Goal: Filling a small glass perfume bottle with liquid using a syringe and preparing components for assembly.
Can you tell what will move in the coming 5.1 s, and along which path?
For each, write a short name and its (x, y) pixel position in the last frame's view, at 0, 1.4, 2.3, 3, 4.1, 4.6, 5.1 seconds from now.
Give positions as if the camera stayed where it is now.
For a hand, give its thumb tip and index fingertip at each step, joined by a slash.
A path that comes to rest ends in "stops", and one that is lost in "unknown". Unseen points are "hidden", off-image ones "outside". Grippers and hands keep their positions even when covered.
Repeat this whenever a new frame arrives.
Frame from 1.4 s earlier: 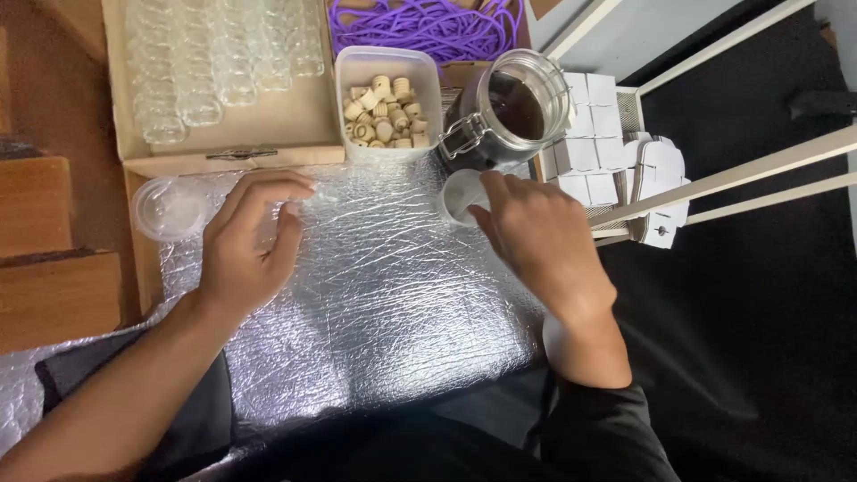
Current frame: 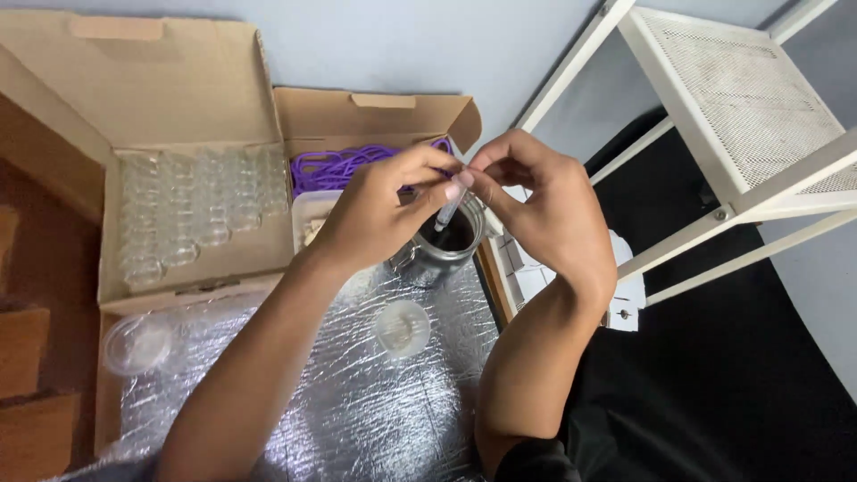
left hand: (461, 186)/(463, 171) (445, 191)/(456, 180) (448, 191)/(455, 187) (448, 193)/(452, 190) (448, 192)/(454, 187) stops
right hand: (460, 179)/(474, 177) (457, 194)/(456, 182) (448, 185)/(447, 179) (447, 188)/(442, 179) (451, 189)/(445, 182) (446, 188)/(450, 185) (444, 188)/(448, 187)

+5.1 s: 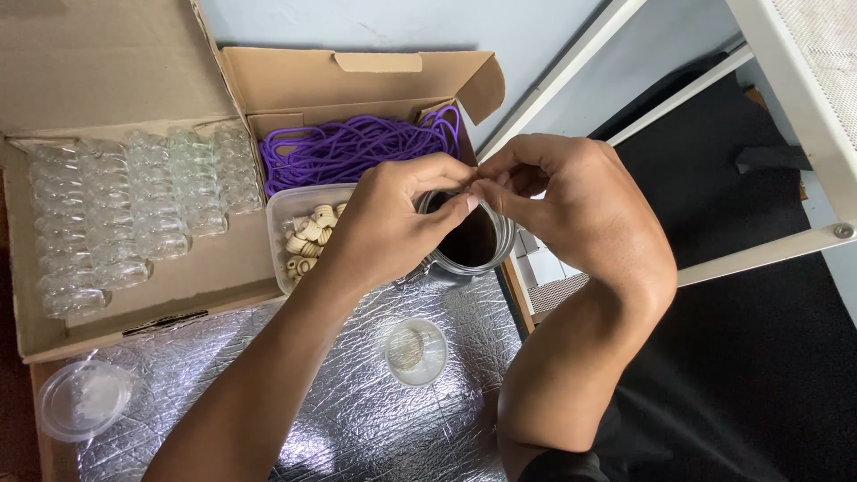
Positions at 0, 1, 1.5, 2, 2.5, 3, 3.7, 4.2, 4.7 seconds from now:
right hand: (472, 193)/(477, 193) (476, 189)/(476, 186) (477, 189)/(479, 184) (477, 189)/(480, 183) (478, 188)/(481, 182) (477, 187)/(480, 181) (477, 186)/(481, 177) stops

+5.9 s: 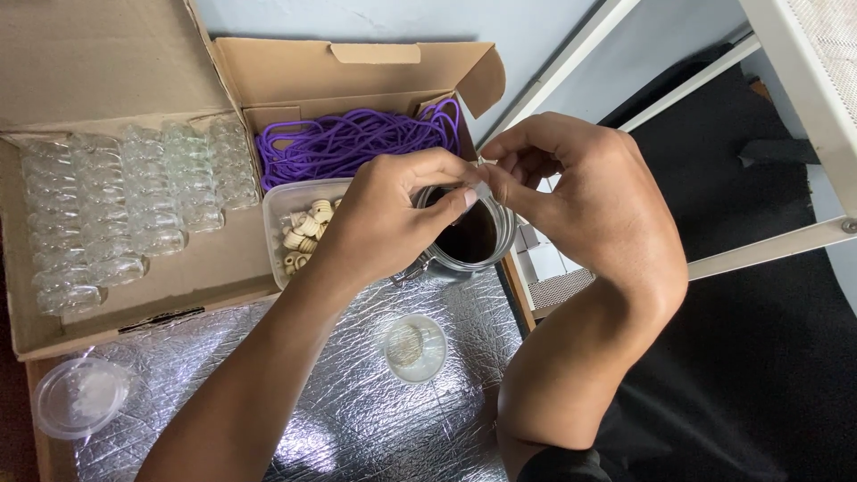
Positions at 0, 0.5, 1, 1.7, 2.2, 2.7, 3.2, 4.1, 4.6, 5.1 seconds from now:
right hand: (483, 180)/(485, 171) (485, 179)/(486, 164) (489, 174)/(487, 160) (492, 169)/(490, 160) (494, 168)/(493, 164) (493, 168)/(494, 159) (496, 165)/(497, 160) (495, 160)/(499, 152) (497, 156)/(500, 153) (500, 154)/(501, 152)

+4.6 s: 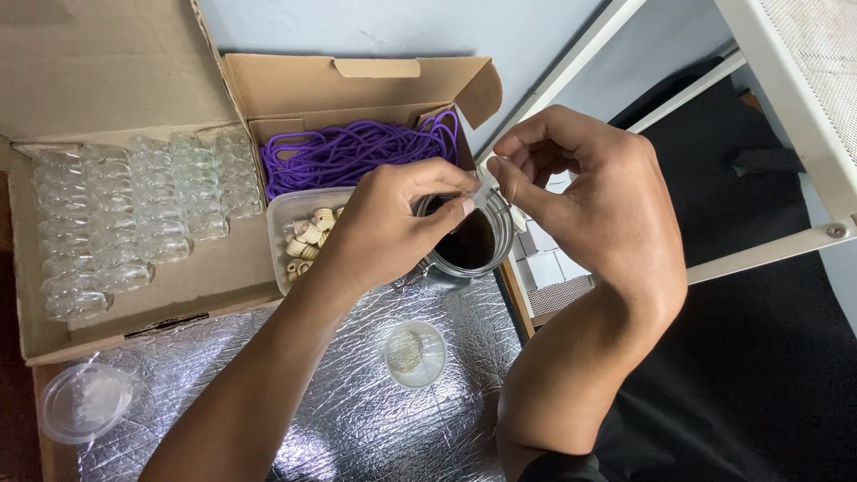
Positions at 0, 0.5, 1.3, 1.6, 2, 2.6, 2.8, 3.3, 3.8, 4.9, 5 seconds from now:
clear plastic syringe: (479, 195) (480, 194) (479, 193) (480, 192) (480, 191) (482, 195) (480, 195) (479, 201) (502, 280) (477, 302) (472, 307)
left hand: (473, 204)/(481, 189) (471, 204)/(481, 191) (473, 203)/(481, 190) (472, 203)/(481, 190) (473, 203)/(481, 190) (474, 207)/(480, 193) (476, 211)/(480, 195) (474, 220)/(490, 200) (461, 274)/(493, 248) (218, 380)/(216, 374) (199, 371)/(217, 368)
right hand: (493, 165)/(496, 162) (496, 162)/(497, 161) (496, 162)/(504, 163) (498, 161)/(506, 161) (498, 159)/(504, 161) (504, 167)/(503, 171) (496, 169)/(499, 166) (494, 206)/(496, 182) (520, 260)/(537, 254) (510, 326)/(502, 298) (503, 329)/(497, 303)

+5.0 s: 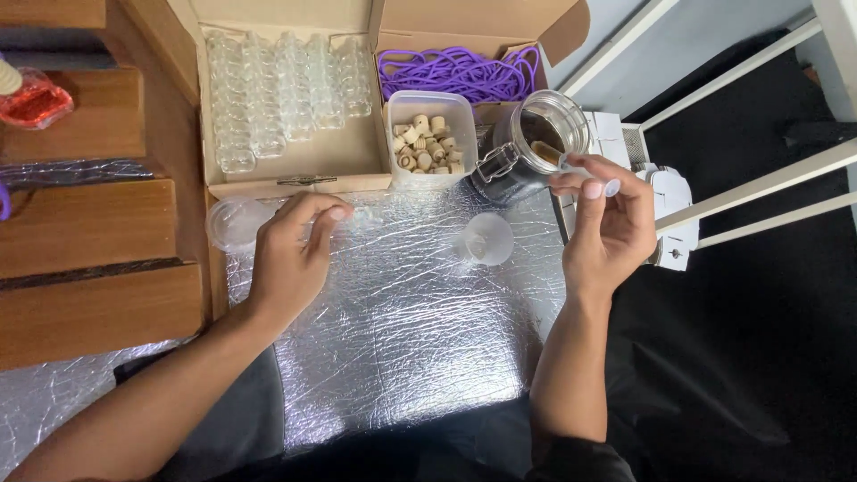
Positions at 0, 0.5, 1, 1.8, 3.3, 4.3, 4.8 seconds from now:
small glass perfume bottle: (362, 217) (362, 217) (367, 228) (381, 230) stops
left hand: (338, 209)/(350, 210) (356, 228)/(373, 194) (373, 248)/(376, 208) (374, 240)/(383, 225) (372, 235)/(392, 223) stops
right hand: (593, 178)/(587, 163) (589, 178)/(585, 163) (586, 184)/(595, 172) (575, 189)/(587, 179) (573, 184)/(582, 175) (584, 183)/(591, 177) (584, 183)/(592, 175)

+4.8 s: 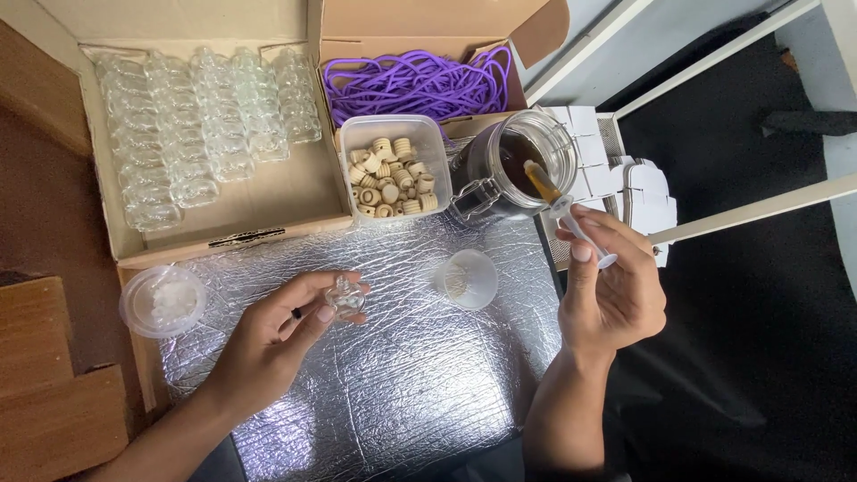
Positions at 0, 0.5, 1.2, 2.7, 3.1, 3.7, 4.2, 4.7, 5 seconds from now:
clear plastic syringe: (564, 210) (568, 212) (603, 233) (494, 284) (505, 277) (517, 278) (412, 286) (398, 295) (394, 298)
small glass perfume bottle: (345, 297) (346, 297) (346, 298) (343, 323) (344, 325) (358, 340) (353, 368) stops
left hand: (332, 309)/(359, 281) (334, 309)/(358, 281) (336, 310)/(359, 280) (333, 336)/(362, 302) (330, 336)/(362, 307) (343, 360)/(367, 334) (344, 379)/(369, 352) (347, 384)/(377, 361) (341, 380)/(371, 361)
right hand: (580, 242)/(587, 229) (585, 242)/(594, 228) (663, 261)/(654, 247) (500, 255)/(502, 253) (508, 250)/(507, 251) (595, 264)/(566, 246) (456, 255)/(441, 215) (407, 281)/(425, 223) (402, 281)/(426, 232)

